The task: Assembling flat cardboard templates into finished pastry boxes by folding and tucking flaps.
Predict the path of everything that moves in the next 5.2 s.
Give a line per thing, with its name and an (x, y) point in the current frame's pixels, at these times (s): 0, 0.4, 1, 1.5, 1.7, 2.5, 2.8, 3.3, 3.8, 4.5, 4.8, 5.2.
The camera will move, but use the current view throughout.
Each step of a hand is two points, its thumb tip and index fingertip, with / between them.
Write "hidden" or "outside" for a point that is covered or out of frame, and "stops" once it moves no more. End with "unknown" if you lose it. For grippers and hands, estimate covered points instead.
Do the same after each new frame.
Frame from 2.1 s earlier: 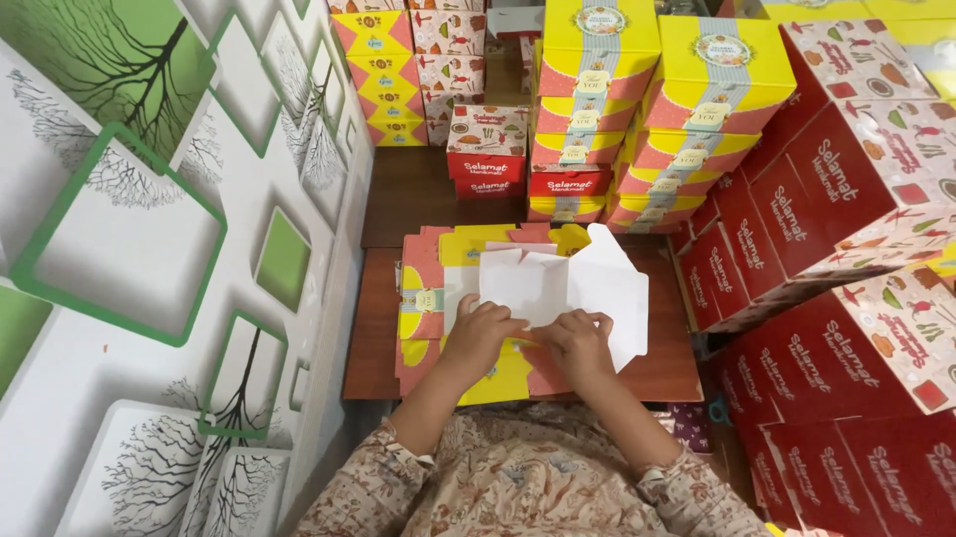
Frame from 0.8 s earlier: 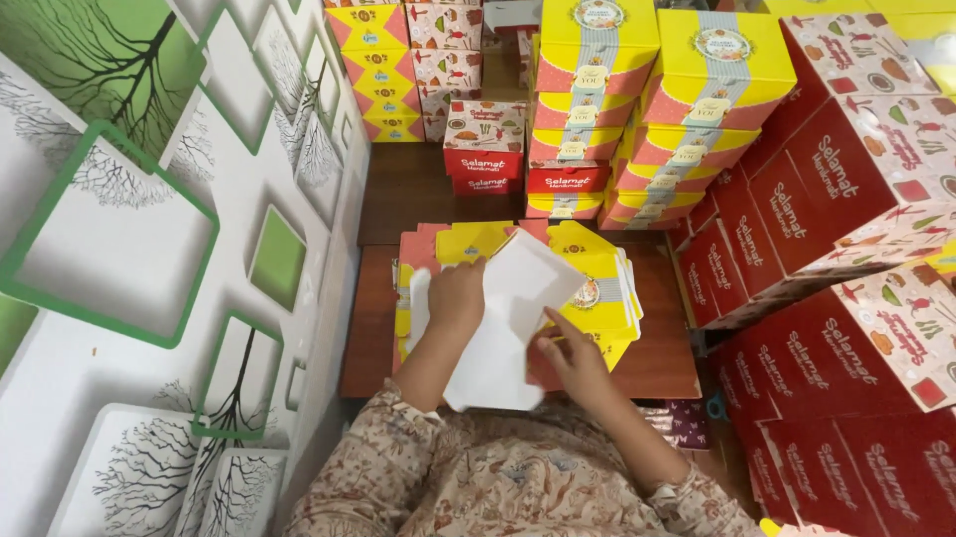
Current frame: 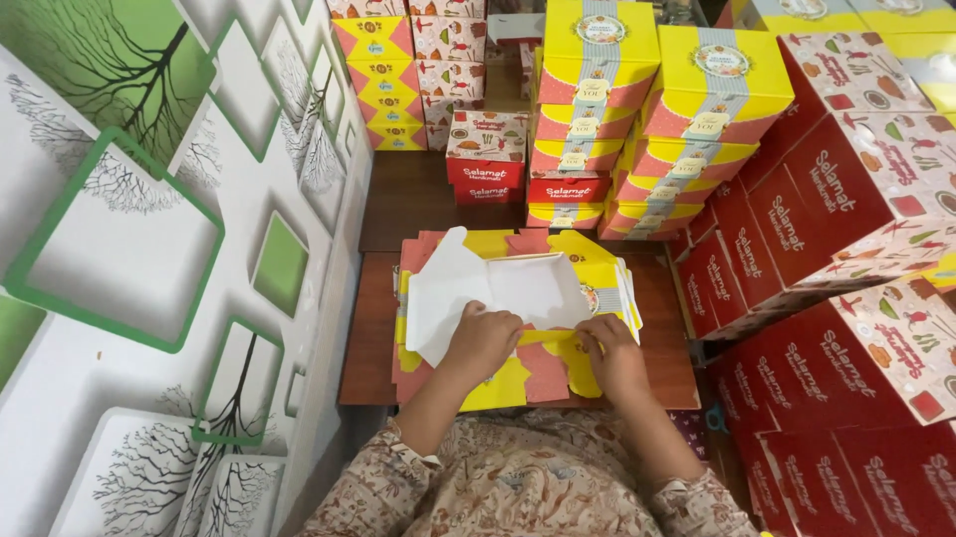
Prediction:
yellow and pink pastry box: (508, 295) (509, 296) (507, 296) (509, 294) (506, 292) (506, 290) (510, 288) (510, 287) (526, 284) (544, 315) stops
left hand: (522, 331)/(522, 333) (513, 330)/(516, 325) (511, 337)/(521, 328) (510, 332)/(519, 326) (510, 341)/(521, 332) (500, 345)/(505, 345) (512, 329)/(520, 329) (527, 330)/(539, 325) (516, 342)/(524, 335) (481, 363)/(520, 324) (465, 283)/(439, 266) (476, 281)/(475, 253)
right hand: (583, 333)/(579, 330) (611, 335)/(608, 333) (563, 342)/(557, 337) (569, 341)/(565, 339) (558, 332)/(549, 332) (561, 322)/(554, 321) (559, 328)/(554, 331) (552, 339)/(546, 326) (564, 338)/(569, 317) (587, 314)/(589, 303) (621, 275)/(649, 274) (619, 282)/(625, 261)

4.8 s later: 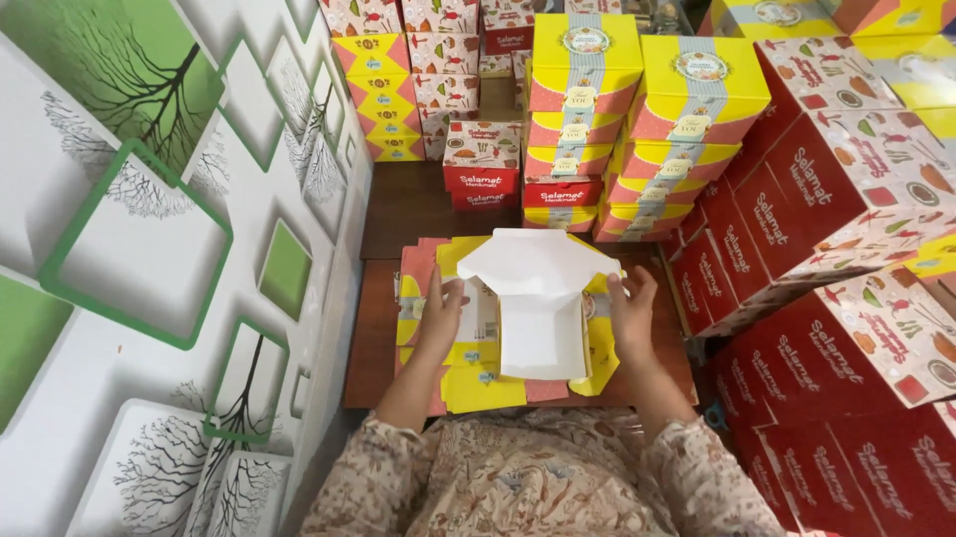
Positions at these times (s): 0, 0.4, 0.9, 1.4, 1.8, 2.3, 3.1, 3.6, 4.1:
left hand: (463, 282)/(438, 268) (473, 280)/(471, 253) (499, 337)/(498, 301) (504, 352)/(499, 306) (499, 352)/(499, 306) (502, 338)/(498, 289) (510, 341)/(513, 314) (500, 349)/(512, 321) (494, 345)/(508, 331)
right hand: (614, 272)/(642, 271) (612, 279)/(617, 257) (580, 330)/(593, 295) (573, 353)/(583, 310) (579, 354)/(581, 310) (564, 344)/(577, 298) (562, 346)/(568, 317) (568, 354)/(567, 338) (573, 354)/(569, 340)

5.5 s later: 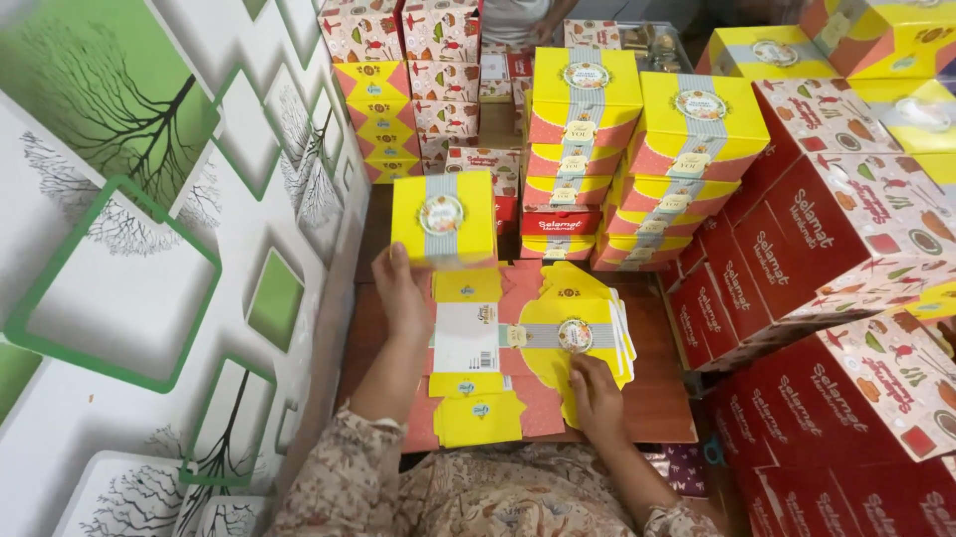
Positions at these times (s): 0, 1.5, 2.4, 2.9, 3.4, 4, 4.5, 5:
yellow and pink pastry box: (444, 221) (482, 154) stops
yellow and pink cardboard box template: (511, 340) (511, 340) (479, 288) (476, 206) (538, 327) (546, 365) (521, 335) (510, 333)
left hand: (404, 242)/(406, 245) (450, 349)/(414, 317) (442, 350)/(410, 317) (384, 339)/(380, 326) (428, 336)/(384, 326) (443, 328)/(434, 309) (460, 335)/(437, 315) (503, 366)/(480, 319)
right hand: (575, 374)/(573, 361) (563, 365)/(591, 339) (607, 354)/(614, 344) (655, 352)/(663, 339) (627, 355)/(662, 327) (655, 343)/(654, 332) (640, 354)/(652, 343) (609, 365)/(633, 343)

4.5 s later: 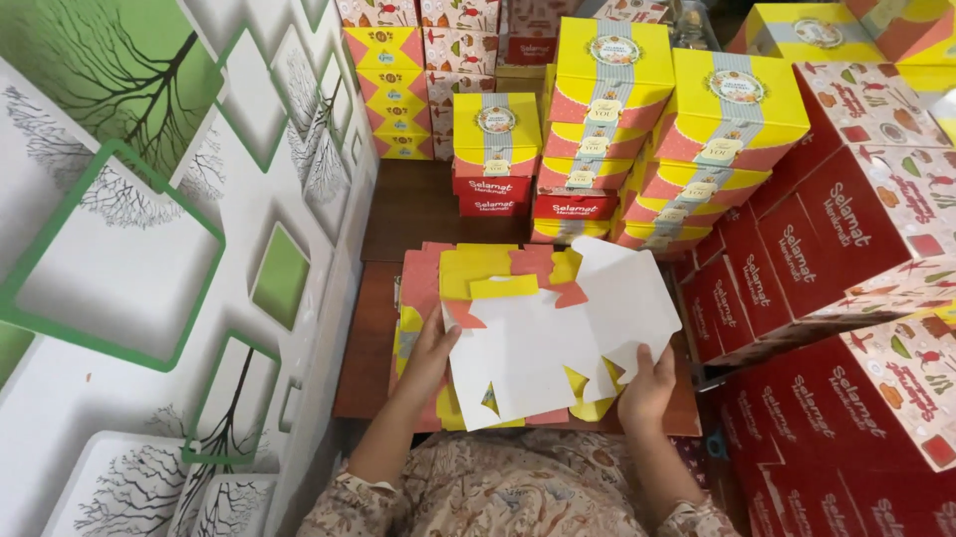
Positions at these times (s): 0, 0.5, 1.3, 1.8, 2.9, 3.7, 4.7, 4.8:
left hand: (469, 319)/(446, 297) (511, 351)/(488, 303) (499, 315)/(495, 314) (492, 280)/(503, 272) (538, 323)/(539, 300) (501, 330)/(506, 293) (514, 302)/(513, 304) (514, 303)/(511, 305)
right hand: (651, 344)/(664, 333) (619, 355)/(644, 333) (523, 379)/(523, 340) (523, 378)/(524, 339) (521, 377)/(530, 339) stops

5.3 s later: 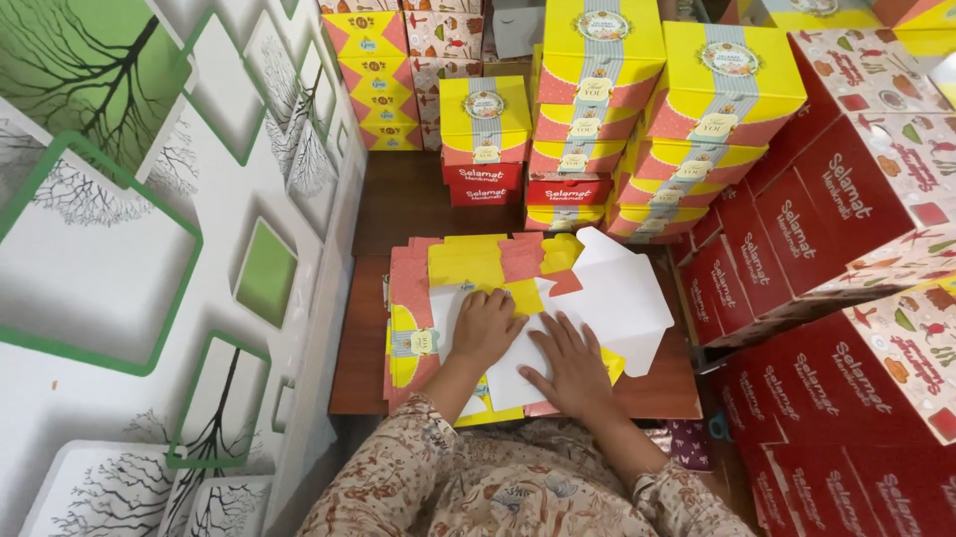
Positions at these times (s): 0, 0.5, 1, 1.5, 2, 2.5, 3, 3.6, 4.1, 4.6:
left hand: (525, 317)/(510, 303) (534, 320)/(511, 305) (504, 321)/(494, 309) (493, 327)/(484, 298) (460, 317)/(451, 295) (495, 348)/(464, 297) (494, 352)/(480, 312) (515, 344)/(493, 307) (503, 346)/(495, 308) (447, 396)/(468, 368)
right hand: (521, 368)/(530, 336) (520, 367)/(529, 335) (520, 367)/(528, 336) (523, 385)/(530, 339) (556, 362)/(546, 341) (531, 344)/(551, 319) (625, 361)/(612, 345) (580, 350)/(576, 349) (534, 346)/(531, 346) (534, 341)/(536, 347)

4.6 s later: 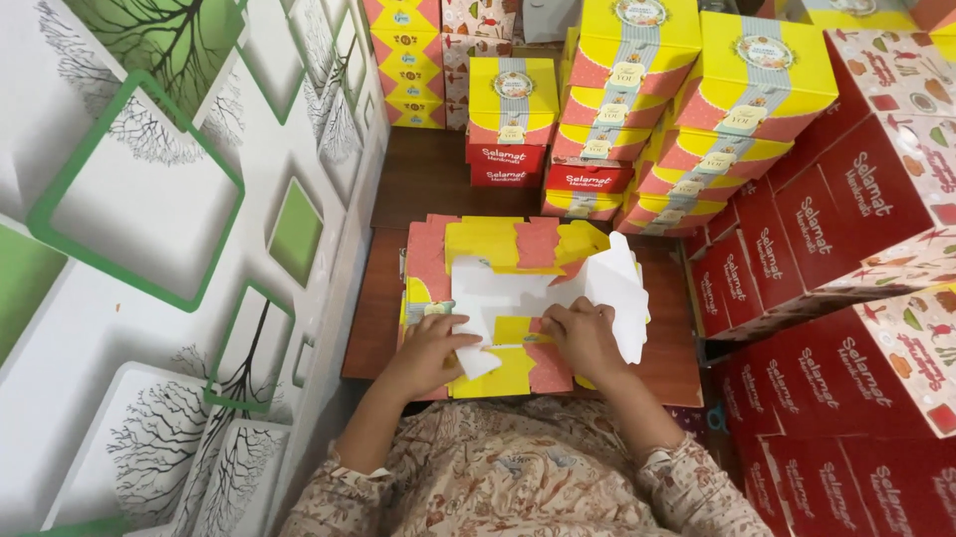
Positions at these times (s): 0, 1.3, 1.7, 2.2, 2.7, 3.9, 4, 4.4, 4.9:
yellow and pink cardboard box template: (541, 298) (512, 296) (491, 289) (504, 292) (514, 297) (514, 284) (515, 283) (515, 283) (528, 275)
left hand: (458, 366)/(479, 342) (460, 234)/(480, 198) (536, 298)/(524, 270) (533, 311)/(548, 287) (532, 323)/(551, 309) (496, 352)/(500, 353) (500, 350)/(505, 352) (527, 323)/(529, 325) (532, 322)/(541, 316)
right hand: (545, 320)/(547, 326) (588, 310)/(585, 298) (531, 368)/(514, 350) (582, 310)/(568, 300) (588, 312)/(585, 312) (571, 311)/(574, 313) (571, 309)/(571, 312) (572, 317)/(569, 318) (561, 332)/(566, 329)

